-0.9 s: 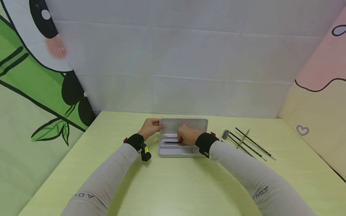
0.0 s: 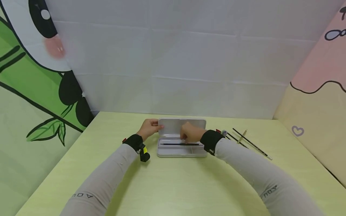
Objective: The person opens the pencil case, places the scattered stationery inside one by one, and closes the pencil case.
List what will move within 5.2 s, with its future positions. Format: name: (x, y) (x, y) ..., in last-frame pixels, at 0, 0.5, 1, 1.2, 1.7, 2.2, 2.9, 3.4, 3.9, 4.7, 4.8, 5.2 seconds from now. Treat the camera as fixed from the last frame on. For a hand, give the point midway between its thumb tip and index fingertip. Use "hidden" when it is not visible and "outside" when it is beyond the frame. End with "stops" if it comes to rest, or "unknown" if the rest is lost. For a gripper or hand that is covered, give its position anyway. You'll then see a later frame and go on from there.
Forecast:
dark pencil: (252, 144) (252, 144) (252, 144) (252, 144) (252, 144) (253, 150) (253, 149) (251, 138) (240, 128) (209, 115) (205, 117) (191, 125)
right hand: (179, 140) (201, 137) (222, 136) (229, 136) (241, 141) (243, 146) (244, 145) (241, 134) (229, 124) (200, 114) (197, 116) (184, 125)

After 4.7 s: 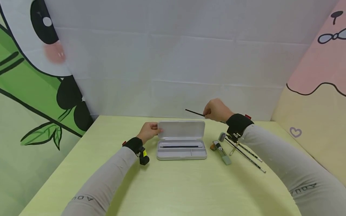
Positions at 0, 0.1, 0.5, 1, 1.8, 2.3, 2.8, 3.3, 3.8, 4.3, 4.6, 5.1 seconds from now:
dark pencil: (208, 117) (204, 119) (190, 128) (181, 139) (179, 146) stops
right hand: (199, 117) (196, 118) (184, 127) (176, 138) (173, 146) (173, 146) (180, 141) (194, 138) (210, 134) (226, 142) (229, 146) (233, 151)

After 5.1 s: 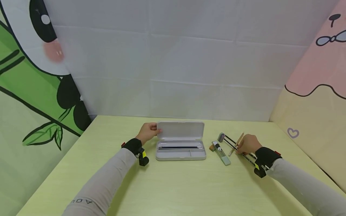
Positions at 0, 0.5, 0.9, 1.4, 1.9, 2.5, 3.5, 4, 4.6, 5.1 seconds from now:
dark pencil with silver end: (244, 155) (244, 152) (244, 145) (233, 136) (223, 131) (207, 126) (187, 132) (181, 140) (180, 145) (179, 147)
right hand: (232, 151) (233, 147) (228, 139) (219, 131) (210, 127) (196, 124) (179, 131) (175, 139) (172, 144) (171, 146)

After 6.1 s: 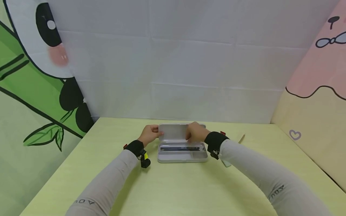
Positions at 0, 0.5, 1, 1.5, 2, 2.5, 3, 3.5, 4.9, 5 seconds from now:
short tan pen: (241, 140) (241, 140) (241, 140) (241, 140) (234, 147) (234, 147) (229, 142) (219, 136) (184, 136) (183, 137)
right hand: (182, 142) (198, 138) (213, 137) (224, 142) (229, 149) (232, 148) (225, 144) (214, 139) (183, 136) (182, 137)

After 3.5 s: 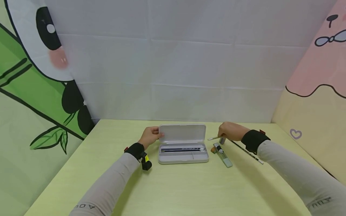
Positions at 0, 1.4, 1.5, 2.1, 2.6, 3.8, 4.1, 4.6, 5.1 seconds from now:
short tan pen: (220, 137) (185, 137) (184, 138) (177, 142) (174, 144) (174, 147) (177, 147) stops
right hand: (215, 139) (184, 137) (183, 137) (177, 141) (173, 143) (172, 147) (172, 147) (182, 143) (199, 141)

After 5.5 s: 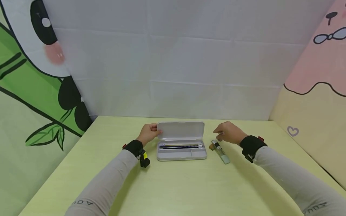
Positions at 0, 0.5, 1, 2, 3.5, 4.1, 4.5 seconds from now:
dark pencil with silver end: (242, 147) (242, 147) (242, 148) (240, 133) (205, 120) (186, 130) (182, 136)
right hand: (210, 135) (226, 136) (230, 144) (228, 130) (195, 121) (179, 131) (175, 136)

